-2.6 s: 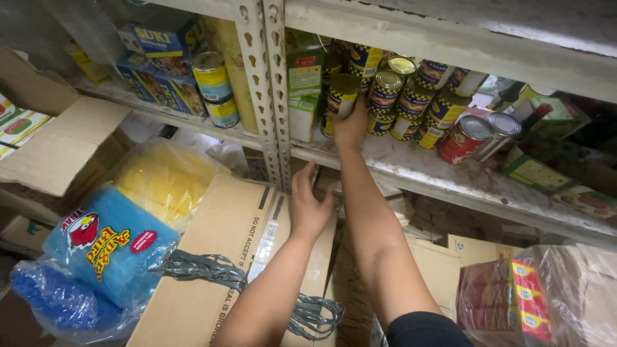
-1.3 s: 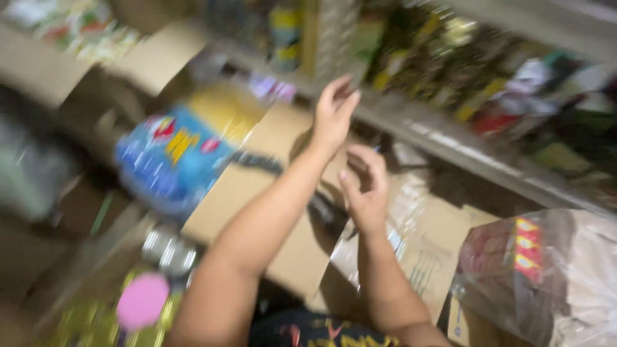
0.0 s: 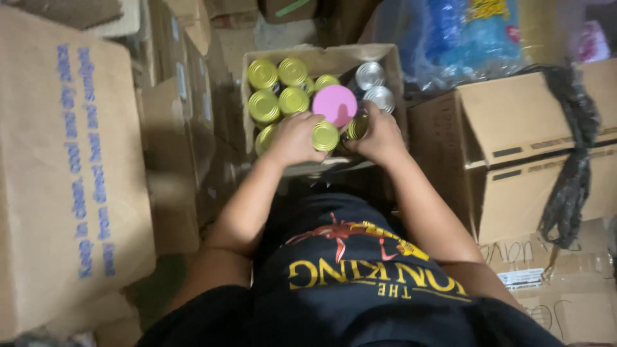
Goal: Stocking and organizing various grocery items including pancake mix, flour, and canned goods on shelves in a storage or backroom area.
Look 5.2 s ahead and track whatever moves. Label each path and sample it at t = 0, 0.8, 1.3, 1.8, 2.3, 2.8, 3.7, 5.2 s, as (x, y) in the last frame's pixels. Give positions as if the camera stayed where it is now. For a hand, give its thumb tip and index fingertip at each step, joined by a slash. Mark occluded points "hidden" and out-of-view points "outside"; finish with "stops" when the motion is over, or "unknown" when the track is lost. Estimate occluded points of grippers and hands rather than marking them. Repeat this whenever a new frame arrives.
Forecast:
yellow and blue checkered can: (358, 126) outside outside outside outside outside stops
yellow and blue checkered can: (324, 136) (513, 118) outside outside outside outside outside outside
left hand: (321, 155)/(324, 119) (508, 79)/(555, 107) outside outside outside outside outside outside
right hand: (348, 147)/(362, 104) outside/(603, 144) outside outside outside outside outside outside

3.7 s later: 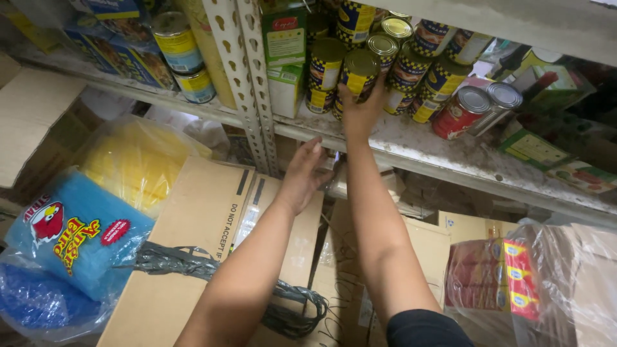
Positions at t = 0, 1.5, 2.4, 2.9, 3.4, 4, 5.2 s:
yellow and blue checkered can: outside outside outside outside outside outside (351, 249)
yellow and blue checkered can: outside outside outside outside outside outside (273, 208)
left hand: (316, 148)/(320, 139) (320, 148)/(323, 139) (188, 225)/(187, 207) outside outside outside (246, 203)/(278, 193)
right hand: (339, 88)/(382, 73) (337, 102)/(374, 87) (182, 324)/(184, 279) outside outside outside (369, 248)/(379, 192)

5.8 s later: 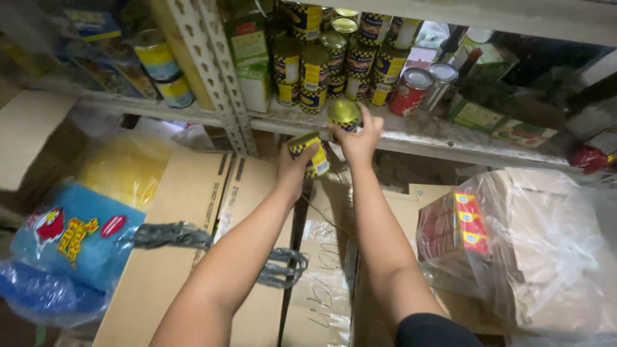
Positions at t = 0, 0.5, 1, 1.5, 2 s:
yellow and blue checkered can: (344, 116) (339, 90) (332, 85) stops
yellow and blue checkered can: (308, 154) (303, 157) (323, 134) (350, 67) (349, 69)
right hand: (332, 126)/(361, 104) (337, 106)/(353, 94) (316, 150)/(326, 119) (333, 75)/(366, 57) (329, 85)/(356, 65)

